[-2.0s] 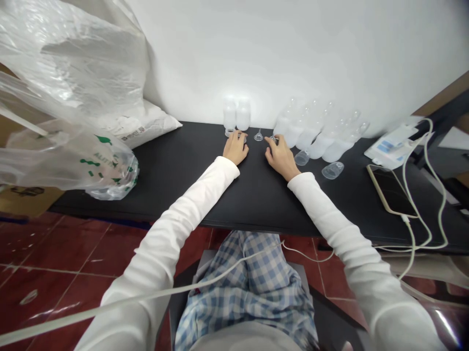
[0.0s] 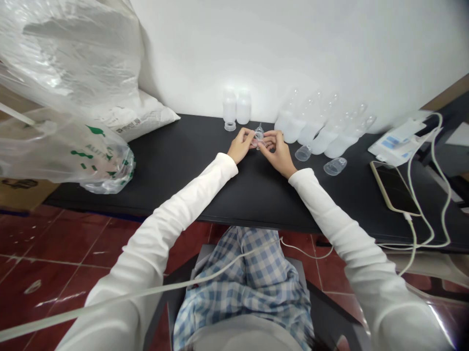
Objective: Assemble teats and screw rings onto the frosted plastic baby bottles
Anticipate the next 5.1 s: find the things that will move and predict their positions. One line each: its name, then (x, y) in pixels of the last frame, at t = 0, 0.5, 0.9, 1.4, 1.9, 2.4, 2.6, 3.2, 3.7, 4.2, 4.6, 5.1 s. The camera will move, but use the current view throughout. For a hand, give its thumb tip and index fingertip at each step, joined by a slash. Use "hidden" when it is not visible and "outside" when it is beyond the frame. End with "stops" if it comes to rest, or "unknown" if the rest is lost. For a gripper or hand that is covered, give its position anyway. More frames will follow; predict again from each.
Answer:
translucent screw ring: (253, 139) (260, 143) (259, 141) (261, 144) stops
clear silicone teat: (259, 136) (266, 141) (262, 140) (263, 144) stops
left hand: (255, 131)/(253, 136) (260, 133)/(262, 136) (257, 132)/(260, 137) (260, 134)/(260, 139) (262, 135)/(263, 138) (262, 145)/(259, 138) (261, 144)/(258, 139) (261, 144)/(257, 139) (262, 145)/(257, 139) (262, 144)/(256, 139) (262, 147)/(257, 139) (262, 148)/(257, 140)

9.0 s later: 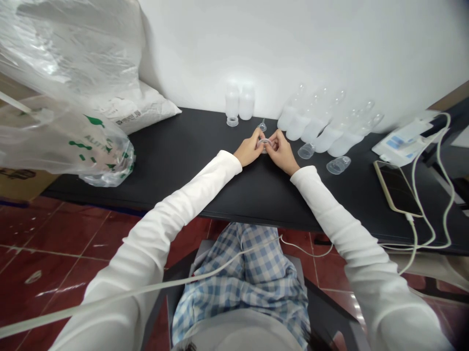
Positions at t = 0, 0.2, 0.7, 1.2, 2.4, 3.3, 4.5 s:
clear silicone teat: (265, 145) (265, 144) (265, 143) (264, 144) (265, 139) (273, 143) (273, 138)
left hand: (264, 146)/(263, 142) (263, 147)/(263, 141) (262, 148)/(263, 141) (260, 146)/(260, 139) (263, 141)/(263, 143) (235, 129)/(228, 103) (234, 114)/(223, 99)
right hand: (259, 142)/(268, 143) (260, 141)/(269, 142) (259, 144)/(267, 142) (269, 133)/(268, 142) (263, 139)/(266, 136) (268, 143)/(276, 140) (268, 137)/(274, 139)

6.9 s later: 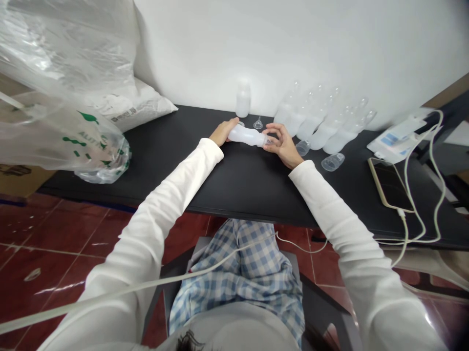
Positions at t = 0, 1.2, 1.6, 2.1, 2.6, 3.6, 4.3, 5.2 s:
translucent screw ring: (262, 139) (262, 142) (265, 138) (264, 142) (270, 144) (274, 144) (266, 137) (273, 134)
clear silicone teat: (269, 141) hidden (270, 139) hidden hidden hidden (275, 140) (282, 133)
frosted plastic baby bottle: hidden (245, 137) (246, 135) (248, 138) (252, 141) (256, 142) (248, 133) (253, 134)
clear plastic bottle cap: (302, 147) (302, 147) (302, 147) (302, 147) (302, 147) (302, 147) (292, 149) (285, 132)
right hand: (261, 146)/(267, 127) (262, 132)/(267, 150) (260, 136)/(264, 134) (265, 135)/(265, 143) (275, 136)/(270, 142) (276, 130)/(272, 143) (289, 138)/(297, 135) (282, 128)/(276, 124)

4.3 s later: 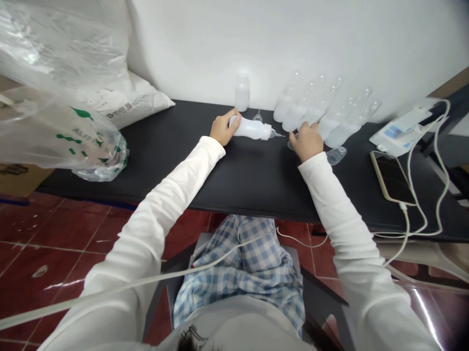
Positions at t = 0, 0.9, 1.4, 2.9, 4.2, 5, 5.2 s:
translucent screw ring: (266, 132) (273, 128) (276, 133) (279, 127) hidden (315, 114) (315, 114)
clear silicone teat: (276, 135) (282, 127) hidden hidden hidden (320, 108) (320, 108)
frosted plastic baby bottle: (247, 128) (252, 128) (256, 130) (257, 127) (302, 128) stops
clear plastic bottle cap: (292, 143) (286, 126) hidden hidden hidden (324, 103) (324, 103)
left hand: (241, 114)/(241, 121) (242, 110)/(248, 130) (245, 114)/(248, 125) (257, 139)/(254, 123) (242, 134)/(242, 122) (241, 130)/(243, 123) (244, 123)/(242, 121)
right hand: (290, 132)/(298, 129) (282, 122)/(276, 118) (285, 114)/(279, 128) unknown

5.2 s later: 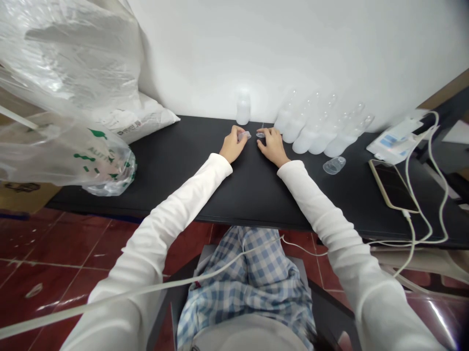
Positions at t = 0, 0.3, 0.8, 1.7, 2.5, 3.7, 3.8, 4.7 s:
translucent screw ring: (245, 136) (248, 136) (255, 142) stops
clear silicone teat: (260, 135) (259, 142) (257, 143) (256, 145) stops
left hand: (246, 136)/(244, 134) (243, 129)/(242, 134) (256, 134)/(253, 138) (255, 149)/(256, 143) (256, 142)/(255, 142) (257, 149)/(255, 142) (256, 149)/(255, 143) (256, 145)/(254, 144)
right hand: (258, 139)/(257, 131) (261, 138)/(256, 136) (255, 140)/(261, 141) (252, 145)/(261, 147) stops

